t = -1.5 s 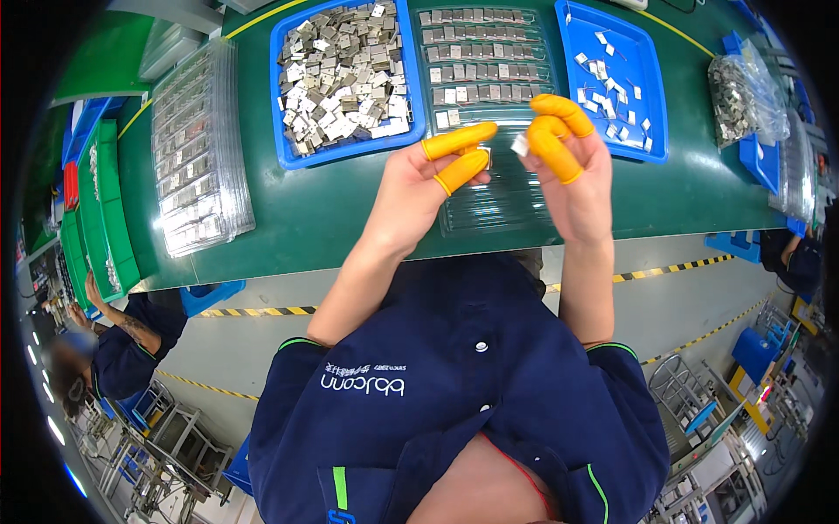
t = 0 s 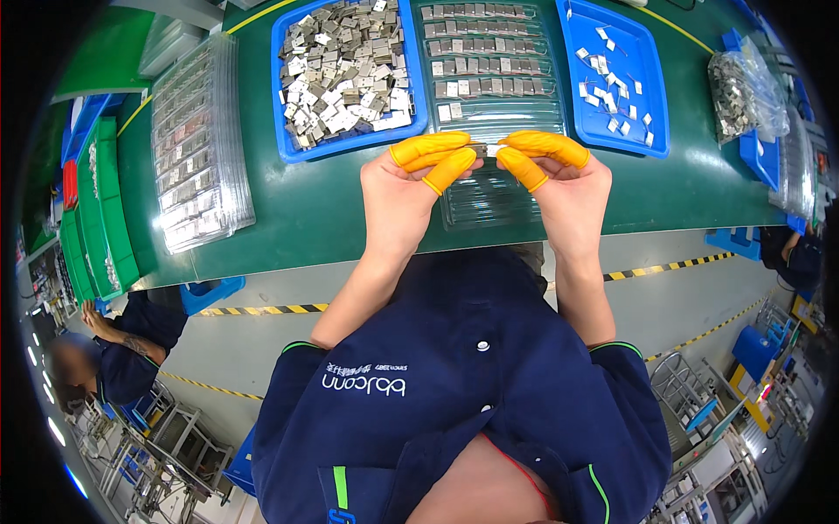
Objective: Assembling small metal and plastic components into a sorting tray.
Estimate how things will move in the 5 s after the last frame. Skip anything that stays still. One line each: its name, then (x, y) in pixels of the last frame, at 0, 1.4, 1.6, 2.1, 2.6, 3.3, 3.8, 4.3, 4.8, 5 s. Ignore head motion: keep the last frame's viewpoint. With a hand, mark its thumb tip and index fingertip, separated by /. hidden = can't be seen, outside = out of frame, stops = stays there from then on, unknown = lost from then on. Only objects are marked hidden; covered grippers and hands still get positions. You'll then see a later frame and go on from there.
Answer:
small metal shell: (478, 151) (474, 121) (468, 113) stops
small metal shell: hidden hidden hidden hidden hidden (374, 82) (457, 123) (471, 142) (475, 146) (477, 147)
white plastic insert with wire: hidden hidden hidden hidden hidden (552, 119) (466, 133) (479, 145) (491, 143) (486, 149)
left hand: (465, 158)/(462, 138) (457, 148)/(454, 119) (453, 149)/(449, 123) (369, 121)/(357, 97) (365, 103)/(350, 85) (369, 93)/(359, 77) (436, 129)/(439, 110) (456, 151)/(451, 130) unknown
right hand: (507, 156)/(513, 134) (492, 131)/(490, 110) (491, 127)/(486, 110) (585, 97)/(592, 80) (597, 104)/(604, 92) (553, 136)/(564, 118) (480, 148)/(483, 122) (494, 158)/(499, 133) (510, 155)/(511, 130) (503, 162)/(504, 138)

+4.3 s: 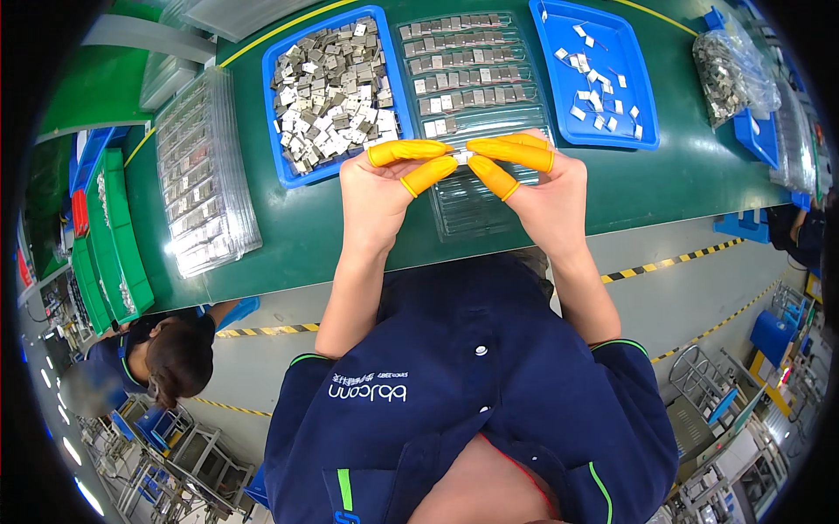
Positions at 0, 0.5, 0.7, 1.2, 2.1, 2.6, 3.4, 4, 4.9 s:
small metal shell: (454, 156) (458, 159) (460, 160) (484, 201) (454, 122) (461, 122) stops
white plastic insert with wire: hidden hidden hidden hidden hidden hidden (577, 109) (573, 99) (481, 150)
right hand: (479, 168)/(480, 143) (494, 164)/(493, 139) (489, 172)/(487, 147) (485, 210)/(479, 184) (487, 134)/(473, 120) (619, 124)/(608, 106) (594, 118)/(604, 115) (572, 112)/(577, 105) (495, 161)/(494, 140)

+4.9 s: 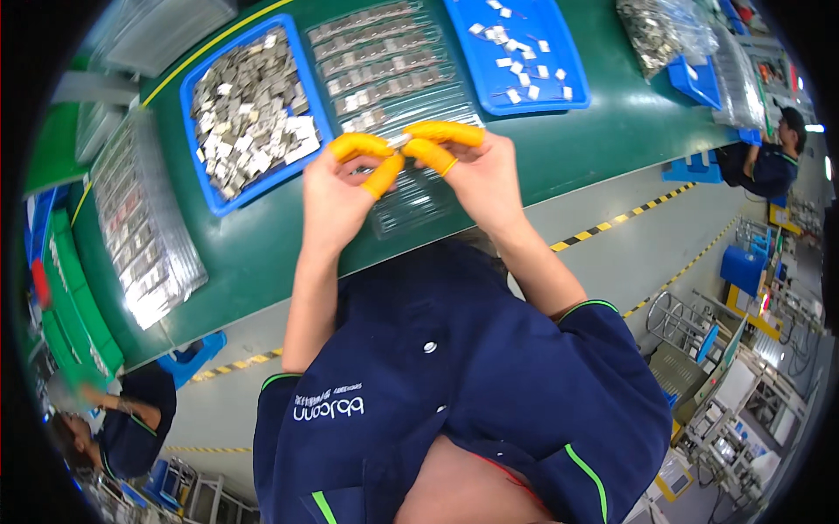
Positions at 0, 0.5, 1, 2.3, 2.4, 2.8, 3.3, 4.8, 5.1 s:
small metal shell: (392, 145) (400, 147) (405, 157) (409, 109) (390, 113) stops
white plastic insert with wire: (400, 140) (416, 138) (416, 153) hidden hidden hidden hidden hidden hidden
white plastic insert with wire: hidden hidden hidden hidden hidden hidden hidden (391, 119) (377, 141)
left hand: (400, 163)/(387, 146) (392, 166)/(386, 146) (394, 175)/(389, 152) (387, 171)/(383, 140) (382, 171)/(381, 143) (296, 185)/(293, 163) (287, 153)/(274, 137) (346, 144)/(342, 116) (356, 147)/(351, 122)
right hand: (415, 149)/(412, 128) (426, 144)/(429, 130) (428, 161)/(430, 148) (427, 115)/(428, 101) (417, 116)/(416, 104) (451, 95)/(449, 77) (528, 91)/(527, 76) (401, 134)/(394, 119) (392, 148)/(388, 132)

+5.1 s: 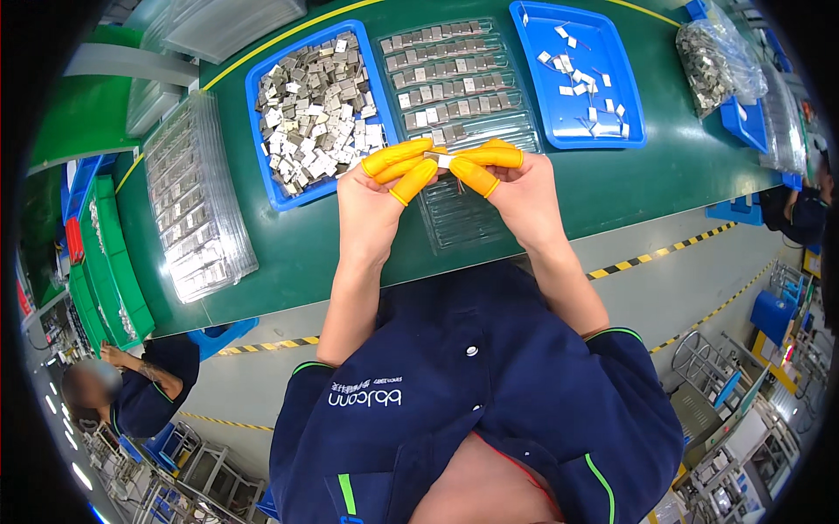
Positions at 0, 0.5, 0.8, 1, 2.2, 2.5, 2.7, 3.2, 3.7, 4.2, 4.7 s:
small metal shell: (431, 157) (452, 180) (470, 197) (462, 188) (469, 129) stops
small metal shell: hidden hidden hidden hidden hidden hidden (329, 159) (365, 125) (441, 137) stops
white plastic insert with wire: (446, 161) (462, 181) hidden hidden hidden hidden hidden hidden hidden hidden hidden
white plastic insert with wire: hidden hidden hidden hidden (563, 91) (569, 80) (608, 79) (508, 97) (446, 126) (450, 134) (459, 141)
left hand: (426, 165)/(422, 139) (439, 181)/(438, 160) (455, 194)/(457, 176) (452, 189)/(456, 173) (319, 168)/(302, 156) (332, 170)/(311, 163) (332, 171)/(309, 168) (356, 135)/(343, 111) (432, 151)/(427, 126) (433, 151)/(426, 130) (430, 155)/(424, 135)
right hand: (460, 170)/(456, 154) (467, 190)/(467, 169) (467, 207)/(468, 184) (464, 197)/(471, 179) (579, 98)/(586, 90) (584, 94)/(589, 81) (608, 91)/(609, 82) (524, 107)/(525, 89) (463, 138)/(458, 115) (468, 146)/(466, 120) (472, 151)/(474, 130)

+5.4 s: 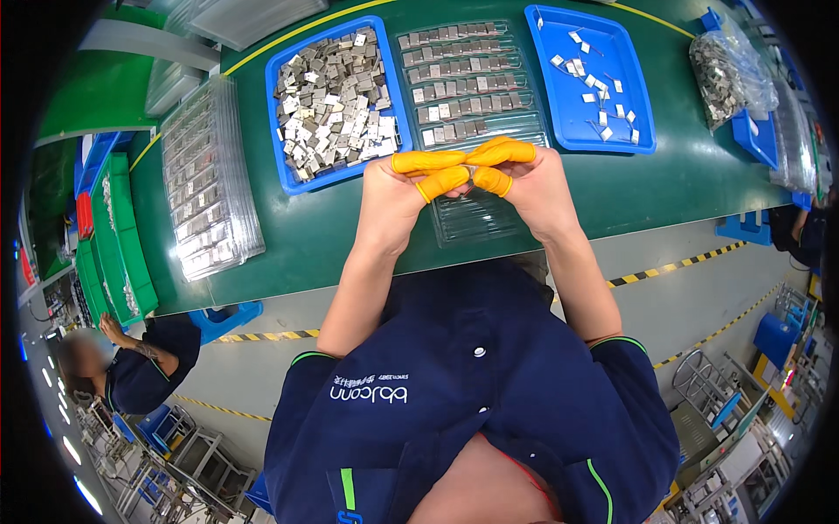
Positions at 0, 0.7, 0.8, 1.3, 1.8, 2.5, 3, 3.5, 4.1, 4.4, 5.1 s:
small metal shell: (469, 172) (491, 127) stops
small metal shell: hidden hidden hidden hidden hidden (365, 130) (431, 143) (429, 138) (445, 147) (452, 151) (474, 206)
white plastic insert with wire: hidden hidden hidden hidden hidden (535, 73) (435, 134) (458, 134) (462, 143) (459, 150) hidden
left hand: (456, 173)/(459, 156) (356, 153)/(349, 134) (352, 154)/(344, 135) (337, 151)/(327, 135) (352, 146)/(332, 139) (356, 146)/(355, 129) (425, 154)/(433, 141) (412, 151)/(417, 129) (431, 161)/(424, 139) (436, 163)/(432, 144) (458, 207)/(463, 191)
right hand: (472, 178)/(466, 159) (507, 138)/(508, 125) (509, 138)/(507, 127) (568, 75)/(574, 55) (570, 72)/(574, 65) (546, 87)/(549, 69) (451, 153)/(452, 133) (469, 147)/(471, 127) (473, 153)/(474, 131) (467, 165)/(465, 143) (476, 213)/(477, 193)

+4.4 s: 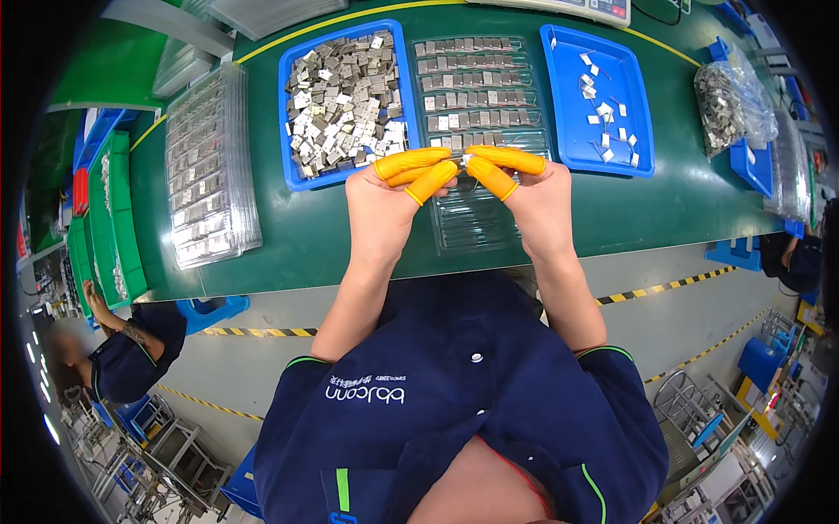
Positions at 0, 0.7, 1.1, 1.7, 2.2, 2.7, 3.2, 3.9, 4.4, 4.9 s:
small metal shell: (458, 160) (475, 215) (490, 191) (510, 135) (510, 135) (510, 135) (510, 135) hidden hidden hidden
small metal shell: hidden hidden hidden hidden hidden hidden (439, 135) (467, 134) (469, 147) (472, 157)
white plastic insert with wire: hidden hidden hidden hidden hidden (594, 98) (532, 117) (475, 133) (485, 144) (486, 153)
left hand: (443, 170)/(441, 152) (462, 215)/(467, 200) (476, 202)/(481, 179) (413, 193)/(415, 175) (353, 158)/(338, 139) (370, 134)/(362, 122) (430, 144)/(428, 130) (462, 150)/(466, 129) (461, 162)/(461, 146) (460, 170)/(465, 155)
right hand: (473, 175)/(473, 153) (479, 222)/(481, 203) (500, 197)/(501, 182) (553, 123)/(557, 108) (592, 89)/(595, 82) (608, 97)/(612, 88) (539, 130)/(542, 111) (492, 150)/(496, 127) (498, 152)/(502, 128) (500, 160)/(503, 139)

